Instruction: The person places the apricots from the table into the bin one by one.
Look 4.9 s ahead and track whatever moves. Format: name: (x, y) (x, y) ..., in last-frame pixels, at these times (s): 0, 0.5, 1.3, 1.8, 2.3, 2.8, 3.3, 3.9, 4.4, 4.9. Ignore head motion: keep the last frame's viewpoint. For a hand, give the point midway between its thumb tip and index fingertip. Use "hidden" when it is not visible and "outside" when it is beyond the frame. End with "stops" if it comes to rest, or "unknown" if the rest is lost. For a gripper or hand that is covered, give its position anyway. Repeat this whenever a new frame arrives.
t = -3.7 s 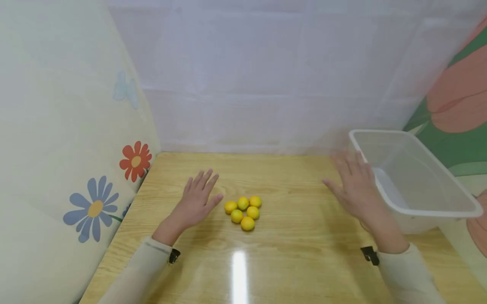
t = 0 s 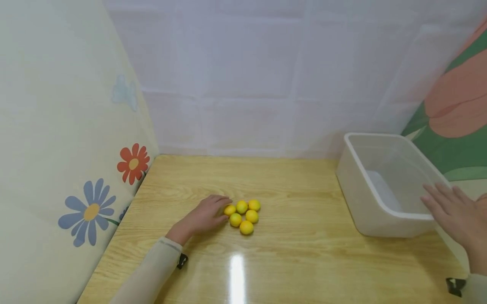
white plastic bin: (396, 183) (392, 183) (379, 184) (373, 185) (366, 186) (358, 187) (351, 187) (347, 188) (343, 189) (340, 189)
yellow apricot: (230, 209) (229, 209) (227, 205) (228, 204) (230, 202) (233, 199) (240, 193) (249, 185) (258, 181) (270, 177)
left hand: (222, 209) (222, 210) (219, 205) (221, 204) (223, 202) (226, 199) (233, 194) (242, 186) (251, 182) (263, 177)
right hand: (418, 191) (414, 189) (402, 191) (394, 193) (387, 194) (378, 195) (371, 195) (364, 196) (359, 196) (354, 197)

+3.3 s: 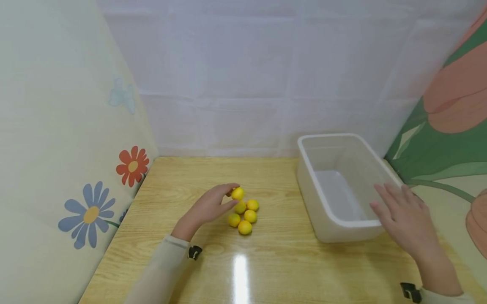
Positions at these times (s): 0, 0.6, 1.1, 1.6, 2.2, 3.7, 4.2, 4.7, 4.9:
white plastic bin: (348, 186) (343, 187) (339, 187) (336, 188) stops
yellow apricot: (237, 193) (246, 186) (255, 181) (267, 176) (277, 172) (304, 167) (309, 167) (325, 205) (332, 222)
left hand: (231, 194) (239, 187) (248, 182) (260, 177) (270, 173) (297, 168) (302, 168) stops
right hand: (368, 193) (362, 194) (356, 194) (351, 195) stops

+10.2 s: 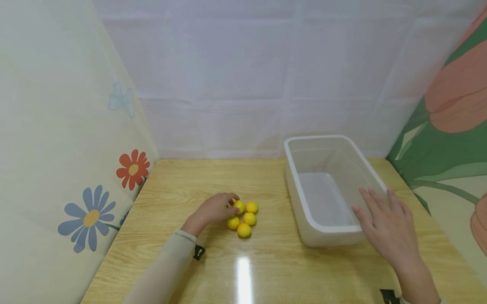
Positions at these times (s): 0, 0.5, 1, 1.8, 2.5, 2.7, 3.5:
greenish-yellow apricot: (239, 207) (237, 197) (240, 189) (251, 179) (267, 170) (271, 168) (295, 163)
left hand: (231, 206) (230, 197) (233, 188) (243, 178) (258, 170) (264, 168) (285, 163)

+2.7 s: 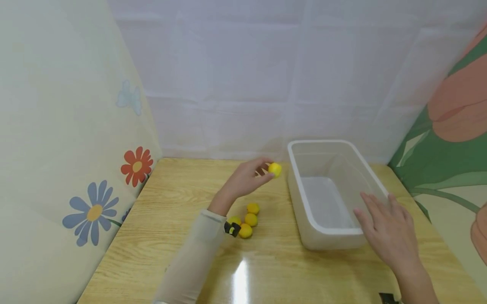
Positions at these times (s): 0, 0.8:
greenish-yellow apricot: (275, 170) (298, 166)
left hand: (267, 169) (288, 165)

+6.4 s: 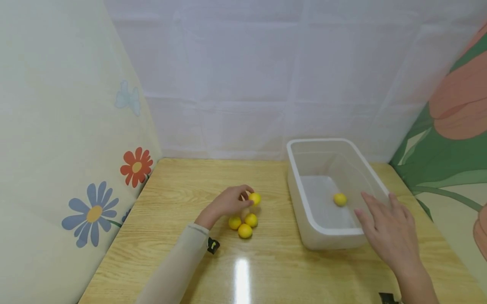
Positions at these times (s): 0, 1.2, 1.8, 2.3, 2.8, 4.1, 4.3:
yellow apricot: (255, 199) (266, 181) (277, 177) (283, 174) (289, 172) (307, 182) (307, 182)
left hand: (246, 199) (257, 180) (267, 176) (274, 174) (281, 171) (297, 162) (296, 162)

